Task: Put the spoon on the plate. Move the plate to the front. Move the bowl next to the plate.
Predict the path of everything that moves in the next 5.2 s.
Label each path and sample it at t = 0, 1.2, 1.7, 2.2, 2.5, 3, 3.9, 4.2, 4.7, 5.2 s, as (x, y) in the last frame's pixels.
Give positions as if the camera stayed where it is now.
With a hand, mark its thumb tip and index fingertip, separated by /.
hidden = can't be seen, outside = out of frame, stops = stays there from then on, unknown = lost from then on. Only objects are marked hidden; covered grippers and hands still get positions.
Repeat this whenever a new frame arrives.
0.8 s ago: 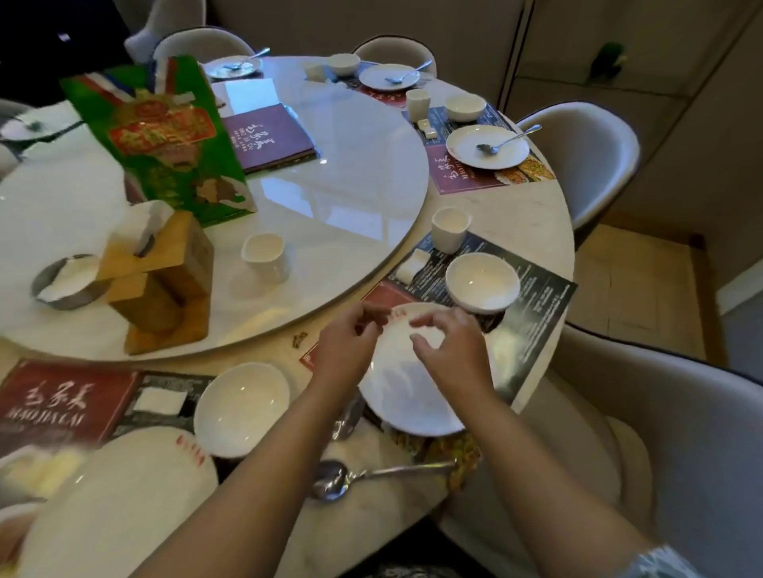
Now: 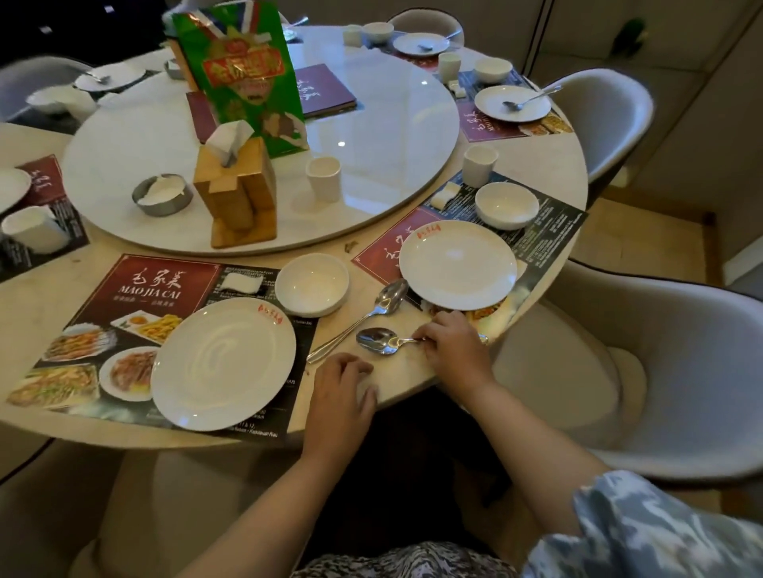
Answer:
long metal spoon: (408, 341) (483, 287) stops
white plate with red lettering: (224, 364) (224, 364) (224, 364) (229, 359) (212, 360) (133, 338) (122, 336) stops
small white bowl: (312, 285) (312, 285) (312, 285) (312, 285) (312, 285) (312, 285) (312, 285) (312, 284) (251, 319) (228, 342)
left hand: (375, 387)/(372, 369) (437, 333)/(444, 312) (299, 362)/(319, 356) (155, 398)/(156, 366) (140, 397)/(141, 366) (69, 385)/(63, 354) (210, 322)/(222, 308) (261, 287)/(256, 269) (203, 324)/(200, 306) (180, 348)/(171, 324)
right hand: (424, 346)/(417, 340) (498, 296)/(489, 285) (377, 353)/(356, 347) (275, 388)/(291, 372) (267, 381)/(265, 371) (198, 339)/(198, 330) (290, 300)/(279, 290) (333, 285)/(340, 254) (287, 316)/(282, 290) (260, 328)/(258, 306)

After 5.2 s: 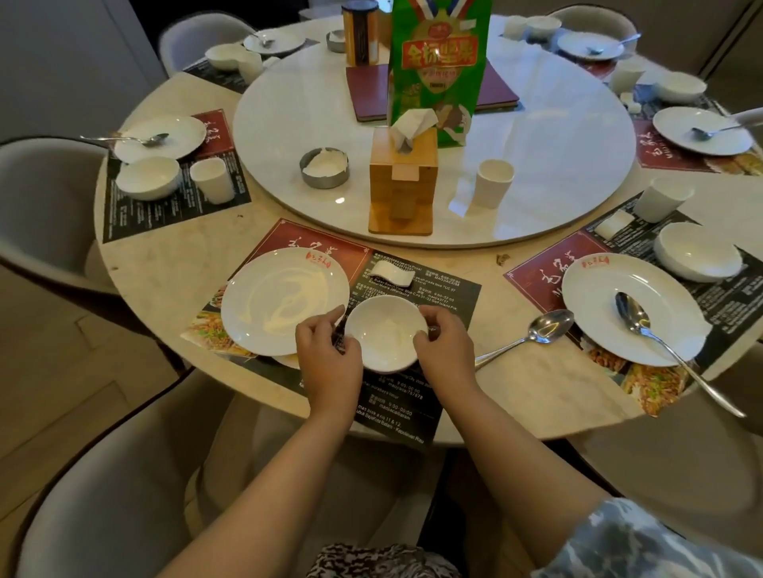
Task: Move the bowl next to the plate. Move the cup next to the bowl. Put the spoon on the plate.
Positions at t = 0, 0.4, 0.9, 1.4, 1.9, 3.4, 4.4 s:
small white cup: (494, 184) (494, 184) (494, 180) (477, 234) (454, 270) (449, 275) (449, 275)
long metal spoon: (515, 343) (515, 343) (515, 343) (515, 343) (515, 343) (420, 374) (268, 333)
left hand: (350, 331)/(344, 305) (439, 240)/(442, 219) (475, 192)/(474, 167) (434, 236)/(458, 219) (419, 260)/(435, 251) (397, 417)/(400, 424) (245, 364)/(255, 365)
right hand: (421, 329)/(420, 305) (470, 242)/(488, 224) (486, 191)/(514, 164) (469, 244)/(494, 218) (442, 282)/(471, 253) (439, 440)/(455, 393) (333, 412)/(348, 372)

